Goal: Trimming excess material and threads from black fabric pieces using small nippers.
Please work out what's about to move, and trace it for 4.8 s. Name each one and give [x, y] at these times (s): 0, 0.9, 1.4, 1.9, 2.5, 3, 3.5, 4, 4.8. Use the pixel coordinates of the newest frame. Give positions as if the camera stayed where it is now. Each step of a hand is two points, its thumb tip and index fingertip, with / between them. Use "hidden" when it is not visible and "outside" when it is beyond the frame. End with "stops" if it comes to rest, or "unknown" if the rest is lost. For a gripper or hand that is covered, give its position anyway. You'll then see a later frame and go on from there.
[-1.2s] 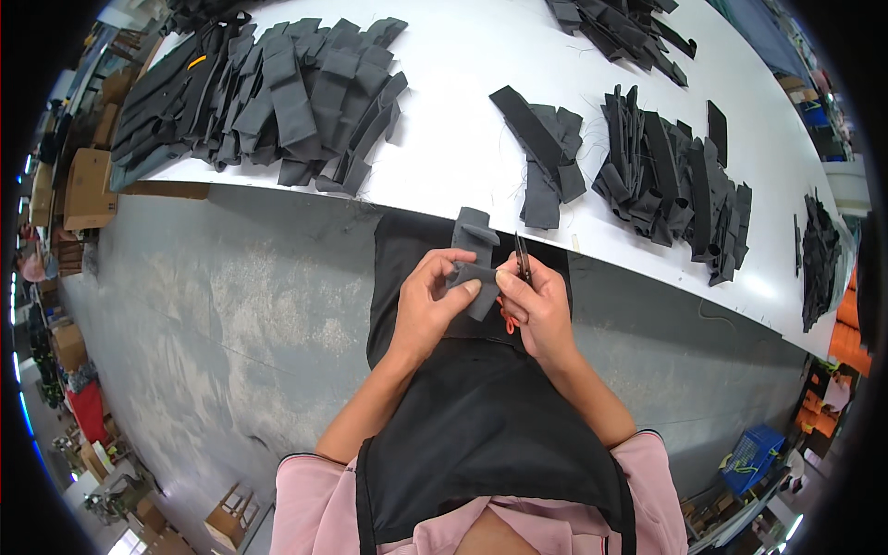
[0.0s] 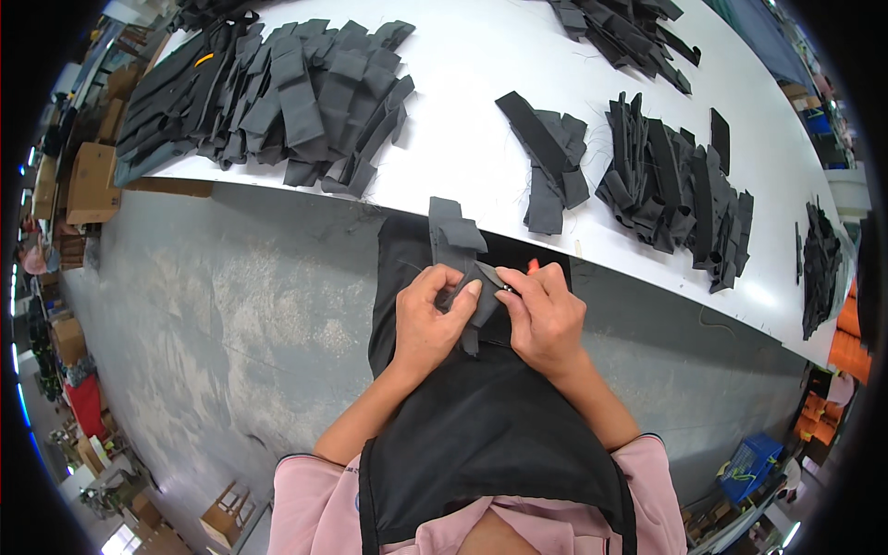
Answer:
dark gray fabric piece: [463, 272] [464, 281] [474, 294] [446, 288] [452, 298] [456, 299] stops
small black nippers with orange loop: [509, 290] [523, 300] [513, 290] [521, 308] [505, 317] [497, 321] [487, 323] stops
left hand: [473, 287]/[461, 291] [460, 276]/[453, 292] [464, 275]/[465, 300] [440, 251]/[455, 256] [448, 261]/[452, 278] [446, 263]/[458, 278] [456, 273]/[463, 277] [454, 266]/[451, 295] [454, 267]/[441, 298]
right hand: [504, 291]/[503, 270] [514, 304]/[519, 283] [494, 284]/[497, 273] [508, 314]/[518, 289] [497, 322]/[503, 301] [497, 327]/[502, 311] [486, 331]/[492, 314] [488, 333]/[498, 316] [481, 331]/[492, 317]

